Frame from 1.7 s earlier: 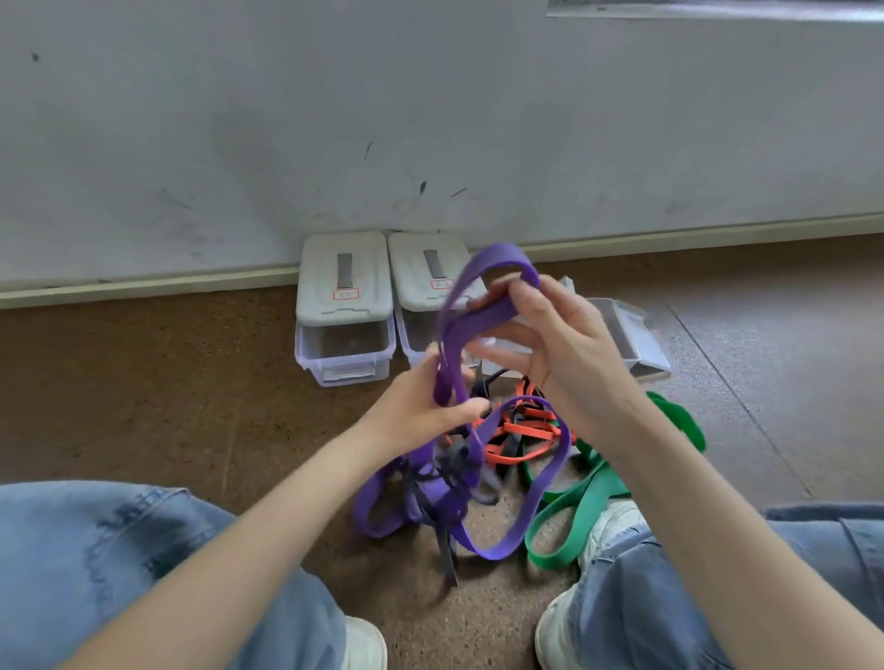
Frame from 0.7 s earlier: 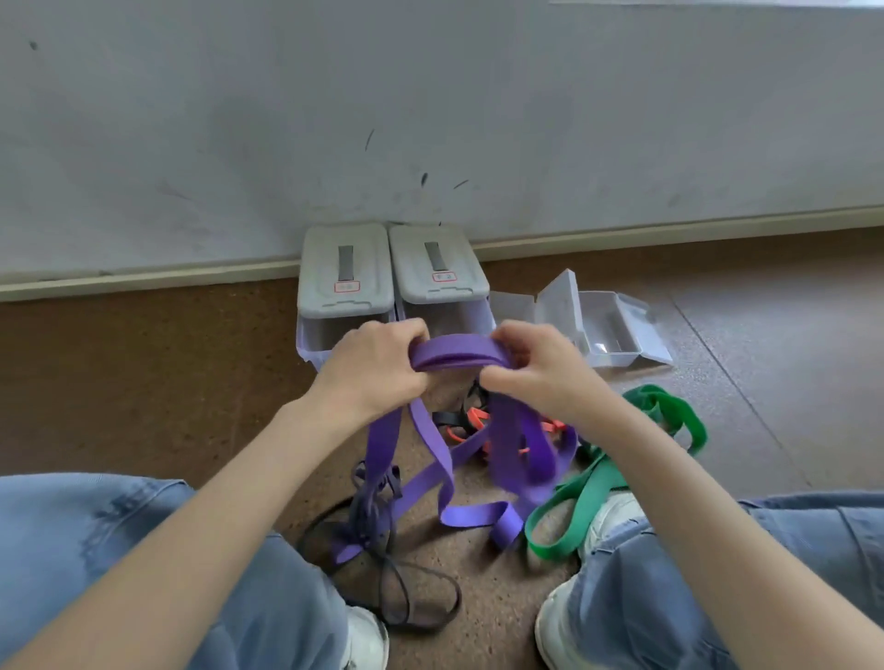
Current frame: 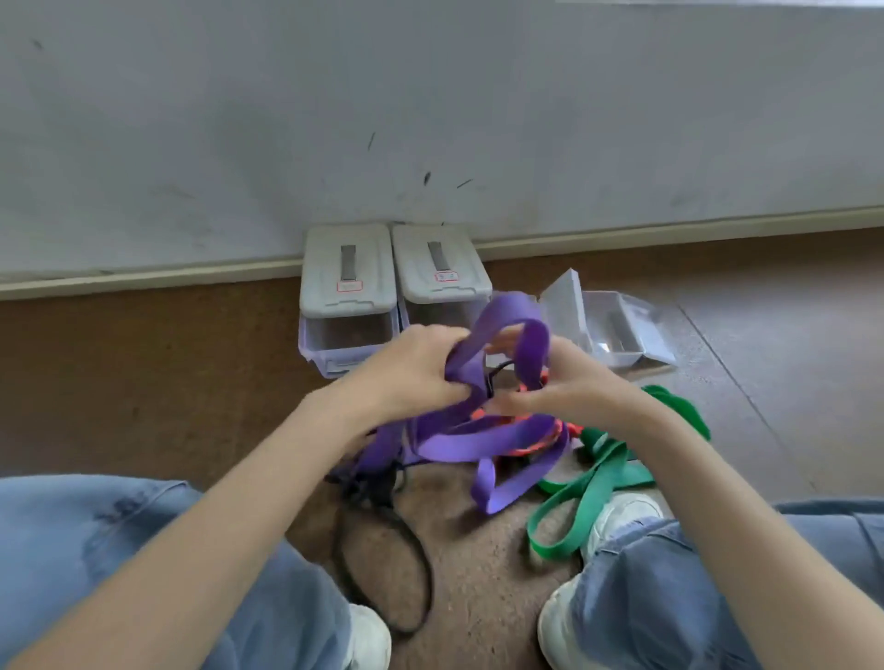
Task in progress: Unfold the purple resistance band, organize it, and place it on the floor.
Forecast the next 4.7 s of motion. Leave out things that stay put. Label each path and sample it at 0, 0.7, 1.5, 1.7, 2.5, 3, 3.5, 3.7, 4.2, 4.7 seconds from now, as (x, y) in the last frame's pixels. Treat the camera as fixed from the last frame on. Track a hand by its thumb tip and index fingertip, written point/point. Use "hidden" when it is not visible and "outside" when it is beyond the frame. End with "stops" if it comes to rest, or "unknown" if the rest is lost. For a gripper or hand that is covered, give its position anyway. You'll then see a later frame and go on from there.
purple resistance band: (467, 401) (486, 371) (534, 353) (546, 263) (440, 304) (439, 421) (436, 397) (463, 403) (445, 375) (456, 448)
thin black resistance band: (376, 518) (392, 528) (405, 487) (415, 425) (381, 508) (407, 487) (400, 468) (394, 494) (439, 421) (474, 429)
left hand: (460, 391)/(456, 379) (438, 357)/(432, 367) (425, 417)/(415, 415) (405, 208)/(388, 195) (416, 399)/(404, 393) (463, 367)/(461, 351) (460, 357)/(445, 358) (477, 293)/(470, 321) (432, 249)/(437, 275) (475, 383)/(475, 329)
right hand: (485, 403)/(480, 353) (520, 309)/(528, 279) (520, 301)/(545, 285) (496, 359)/(506, 340) (536, 304)/(538, 288) (484, 365)/(489, 350) (500, 377)/(514, 325) (465, 396)/(460, 351) (431, 467)/(426, 405) (491, 370)/(475, 350)

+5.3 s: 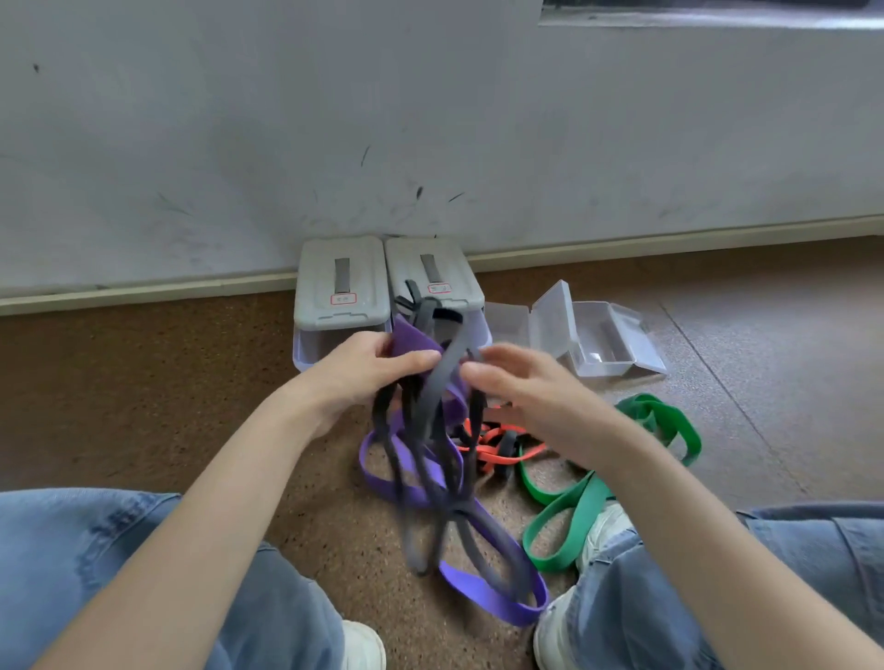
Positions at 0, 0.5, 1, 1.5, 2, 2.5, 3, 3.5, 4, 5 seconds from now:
purple resistance band: (431, 472) (425, 488) (434, 482) (462, 505) (456, 510) (456, 510) (456, 510) (456, 510) (456, 510) (422, 464)
thin black resistance band: (435, 421) (432, 396) (444, 397) (469, 393) (490, 394) (421, 411) (440, 393) (470, 385) (429, 360) (444, 390)
left hand: (441, 358)/(441, 360) (414, 357)/(419, 347) (398, 370)/(402, 361) (461, 453)/(474, 385) (510, 450)/(517, 434) (439, 320)/(456, 333) (453, 333)/(451, 347) (474, 421)/(459, 347) (454, 255)/(460, 276) (479, 316)/(481, 333)
right hand: (460, 371)/(449, 360) (522, 346)/(497, 356) (548, 312)/(527, 317) (502, 315)/(488, 297) (519, 305)/(505, 280) (460, 392)/(437, 392) (476, 372)/(467, 363) (561, 298)/(540, 295) (421, 420)/(407, 382) (519, 287)/(474, 312)

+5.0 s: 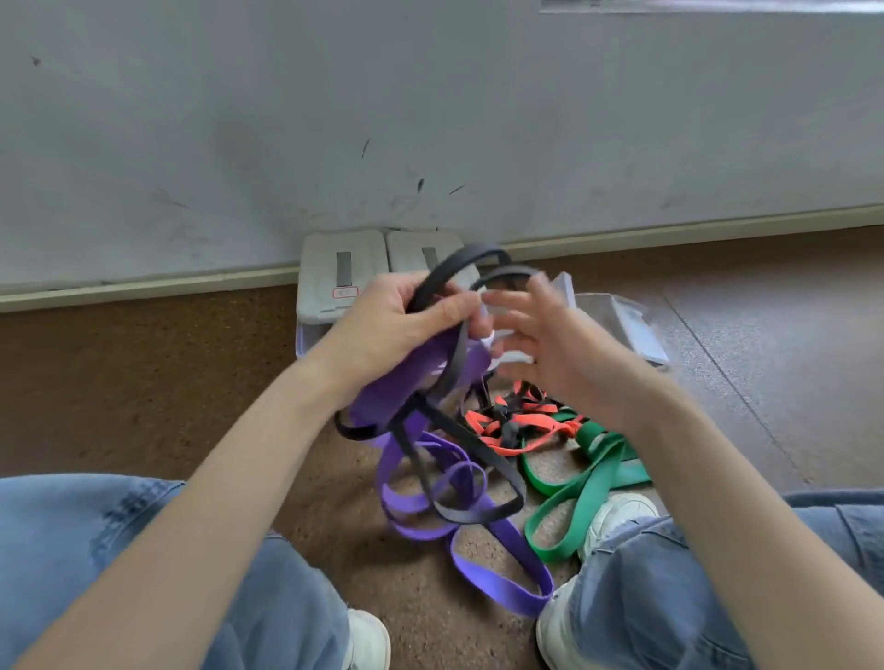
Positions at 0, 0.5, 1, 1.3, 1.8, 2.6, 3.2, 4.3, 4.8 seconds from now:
purple resistance band: (421, 449) (438, 430) (447, 452) (425, 450) (446, 453) (452, 450) (444, 471) (417, 539) (417, 539)
thin black resistance band: (445, 380) (463, 333) (489, 369) (469, 374) (460, 357) (404, 379) (426, 429) (483, 367) (479, 398)
left hand: (480, 305)/(481, 322) (465, 303)/(473, 286) (474, 377)/(473, 399) (452, 377)/(458, 377) (456, 378)/(446, 412) (375, 286)/(381, 315) (449, 351)/(463, 344) (473, 457)/(468, 454) (489, 487)/(492, 488)
right hand: (519, 276)/(475, 302) (449, 371)/(451, 360) (494, 332)/(489, 316) (487, 361)/(471, 347) (504, 350)/(499, 334) (516, 372)/(512, 366) (477, 335)/(453, 350) (542, 269)/(521, 293) (487, 309)/(493, 355)

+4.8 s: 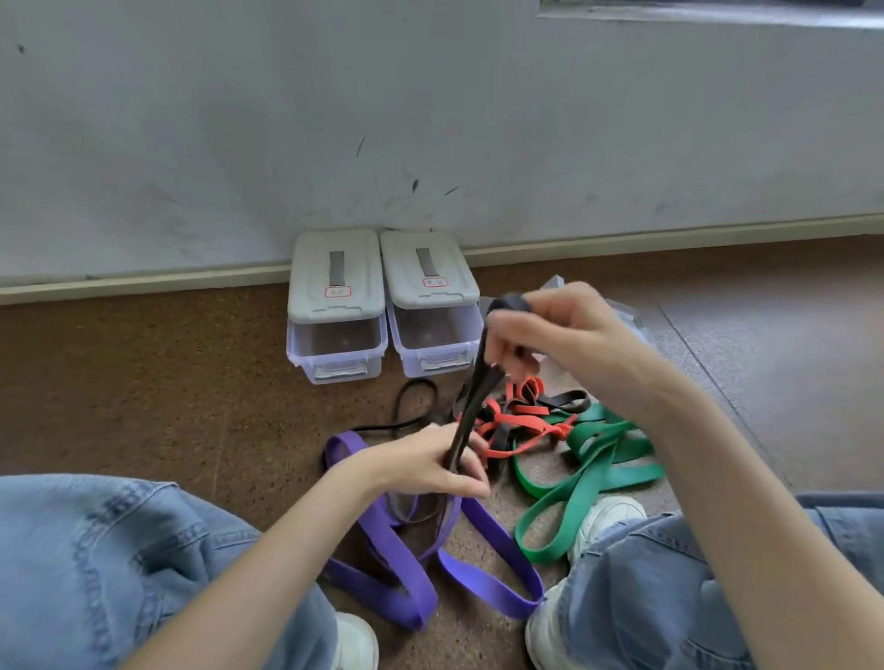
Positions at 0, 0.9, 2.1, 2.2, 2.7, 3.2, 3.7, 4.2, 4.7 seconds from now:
purple resistance band: (407, 553) (407, 553) (407, 553) (407, 553) (422, 514) (420, 512) (427, 466) (426, 406) (424, 383)
thin black resistance band: (472, 401) (489, 320) (468, 365) (455, 368) (444, 361) (498, 367) (529, 353) (497, 451) (471, 531)
left hand: (480, 489)/(484, 490) (436, 428)/(438, 432) (409, 466)/(405, 467) (400, 420)/(385, 427) (459, 296)/(476, 296) (453, 452)/(439, 400) (405, 372)/(432, 351) (444, 303)/(446, 286) (401, 246)/(402, 244)
right hand: (482, 311)/(488, 357) (527, 294)/(508, 281) (523, 308)/(517, 300) (493, 376)/(483, 371) (418, 403)/(421, 411) (523, 318)/(521, 336) (563, 310)/(559, 331) (477, 386)/(506, 389) (432, 406)/(432, 413)

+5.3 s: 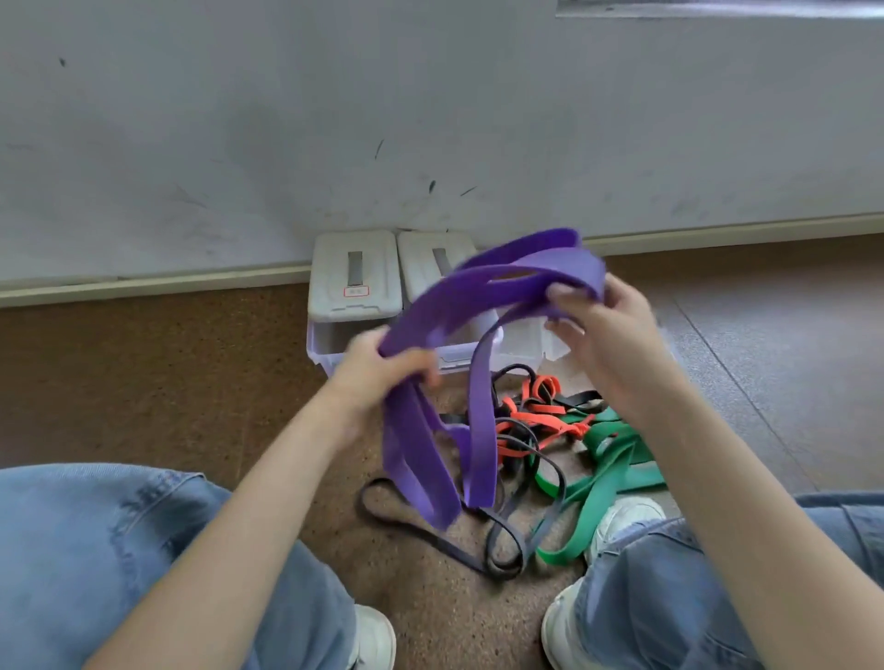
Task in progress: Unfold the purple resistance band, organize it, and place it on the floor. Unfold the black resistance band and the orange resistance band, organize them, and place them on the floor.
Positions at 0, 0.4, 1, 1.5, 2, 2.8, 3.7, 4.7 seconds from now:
purple resistance band: (463, 325) (413, 434) (456, 397) (266, 409) (210, 482) (218, 475) stops
thin black resistance band: (497, 525) (497, 525) (497, 525) (497, 525) (497, 525) (420, 456) (394, 454) (373, 458)
left hand: (446, 366)/(435, 353) (466, 414)/(465, 384) (450, 460)/(449, 452) (240, 391)/(239, 413) (240, 467)/(220, 451) (360, 483)/(362, 464) (392, 473)/(380, 484) (380, 499)/(385, 487)
right hand: (540, 291)/(537, 277) (439, 445)/(427, 354) (493, 260)/(513, 238) (297, 380)/(301, 380) (257, 492)/(271, 461) (419, 524)/(415, 498) (504, 334)/(509, 335) (448, 358)/(439, 369)

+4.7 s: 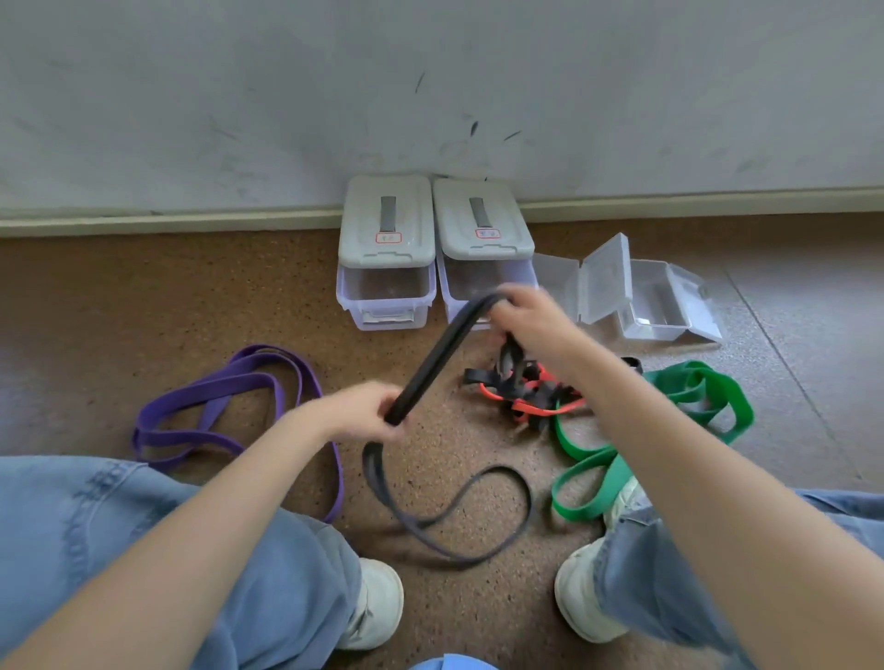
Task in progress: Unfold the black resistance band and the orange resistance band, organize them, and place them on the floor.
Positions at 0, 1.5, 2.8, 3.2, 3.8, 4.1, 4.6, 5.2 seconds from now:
thin black resistance band: (414, 394) (414, 473) stops
tangled orange and black bands: (528, 390) (528, 390) (452, 331) (490, 330) (506, 360) (455, 386) (496, 373) (513, 362)
left hand: (409, 443)/(414, 432) (395, 432)/(390, 423) (450, 262)/(446, 260) (406, 218)/(429, 242) (495, 334)/(512, 349) (463, 290)/(482, 295) (467, 299)/(470, 318) (474, 371)/(490, 363)
right hand: (488, 305)/(478, 315) (491, 412)/(495, 392) (511, 369)/(496, 333) (532, 310)/(532, 336) (555, 291)/(536, 297) (550, 295)/(495, 324) (536, 313)/(543, 301) (561, 298)/(556, 314)

